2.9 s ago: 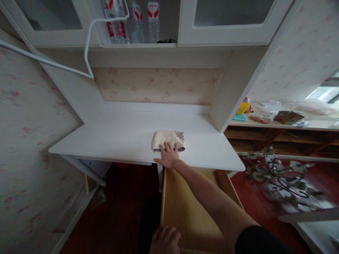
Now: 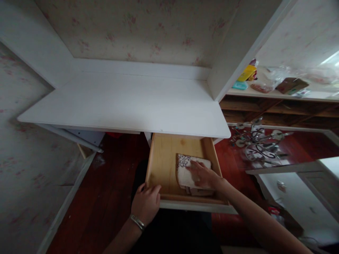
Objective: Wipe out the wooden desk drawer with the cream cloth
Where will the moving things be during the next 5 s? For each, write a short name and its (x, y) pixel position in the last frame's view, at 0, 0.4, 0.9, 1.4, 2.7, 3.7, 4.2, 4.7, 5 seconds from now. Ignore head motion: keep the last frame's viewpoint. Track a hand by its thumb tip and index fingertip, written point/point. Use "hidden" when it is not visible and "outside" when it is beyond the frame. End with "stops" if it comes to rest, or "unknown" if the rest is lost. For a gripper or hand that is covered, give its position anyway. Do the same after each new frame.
cream patterned cloth: (193, 174) (191, 174) (168, 174) (168, 152) (191, 174) (168, 152) (188, 151) (191, 166) (193, 178)
left hand: (157, 193)/(162, 188) (157, 192)/(162, 188) (156, 195)/(161, 192) (154, 195)/(161, 190) (157, 194)/(161, 190) (154, 195)/(160, 191) (156, 195)/(158, 198) (156, 197)/(158, 202) (157, 197)/(159, 202)
right hand: (198, 183)/(187, 168) (199, 184)/(184, 169) (165, 190)/(158, 169) (166, 161)/(160, 144) (198, 184)/(184, 170) (161, 159)/(159, 146) (188, 157)/(181, 145) unknown

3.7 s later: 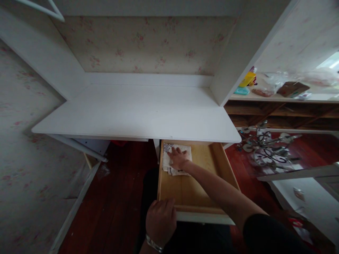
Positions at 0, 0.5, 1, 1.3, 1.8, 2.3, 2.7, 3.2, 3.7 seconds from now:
cream patterned cloth: (177, 159) (197, 157) (202, 174) (206, 186) (183, 185) (178, 163) (196, 159) (204, 173) (204, 185)
left hand: (170, 206)/(175, 202) (171, 206)/(174, 209) (172, 208)/(174, 214) stops
right hand: (172, 166)/(168, 153) (199, 164)/(190, 151) unknown

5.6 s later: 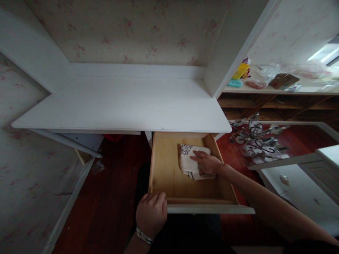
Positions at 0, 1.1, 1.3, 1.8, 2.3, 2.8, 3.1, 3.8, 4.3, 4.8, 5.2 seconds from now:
cream patterned cloth: (195, 161) (170, 176) (169, 168) (178, 151) (196, 160) (195, 175) (176, 175) (169, 154) (182, 164) (198, 175) (182, 175)
right hand: (201, 173)/(190, 158) (168, 187)/(161, 172) (168, 176)/(162, 163) (180, 161)/(172, 147) (201, 169)/(189, 158) (203, 184)/(189, 173) (179, 186)/(169, 173) (165, 163)/(161, 149) unknown

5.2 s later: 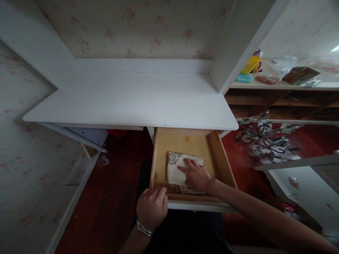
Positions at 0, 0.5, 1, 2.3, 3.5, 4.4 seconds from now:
cream patterned cloth: (184, 171) (172, 164) (173, 146) (179, 147) (170, 147) (177, 145)
right hand: (187, 182)/(178, 167) (171, 171)/(165, 156) (174, 162)/(170, 149) (185, 153)/(179, 148) (171, 146)/(165, 147) (177, 143)/(177, 145)

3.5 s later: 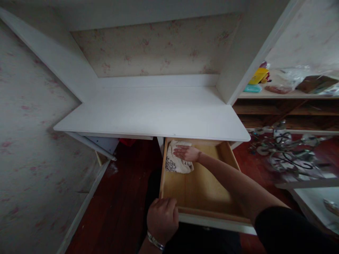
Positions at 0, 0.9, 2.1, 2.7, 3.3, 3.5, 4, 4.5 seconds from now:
cream patterned cloth: (179, 157) (186, 155) (220, 200) (191, 192) (171, 167) (171, 153) (169, 157) (180, 152)
left hand: (172, 204)/(176, 206) (172, 204)/(176, 205) (174, 206)/(177, 206) (173, 207)/(177, 207) (173, 208)/(175, 213) (172, 208)/(175, 211) stops
right hand: (180, 156)/(174, 157) (186, 154)/(187, 156) (228, 204)/(227, 204) (193, 194)/(191, 193) (167, 166)/(167, 165) (168, 156)/(168, 153) (176, 163)/(169, 160) (179, 156)/(175, 152)

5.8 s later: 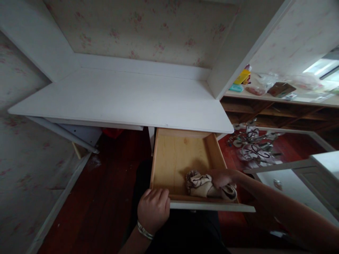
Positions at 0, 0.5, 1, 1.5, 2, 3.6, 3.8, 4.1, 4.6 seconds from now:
cream patterned cloth: (208, 186) (184, 185) (163, 157) (165, 144) (170, 143) (184, 186) (170, 182) (166, 166) (165, 145)
right hand: (219, 188)/(212, 187) (189, 188)/(183, 185) (159, 154)/(159, 154) (168, 153)/(165, 150) (168, 148)/(165, 145) (194, 190)/(186, 191) (176, 187)/(171, 185) (166, 166)/(163, 165) (166, 151)/(162, 146)

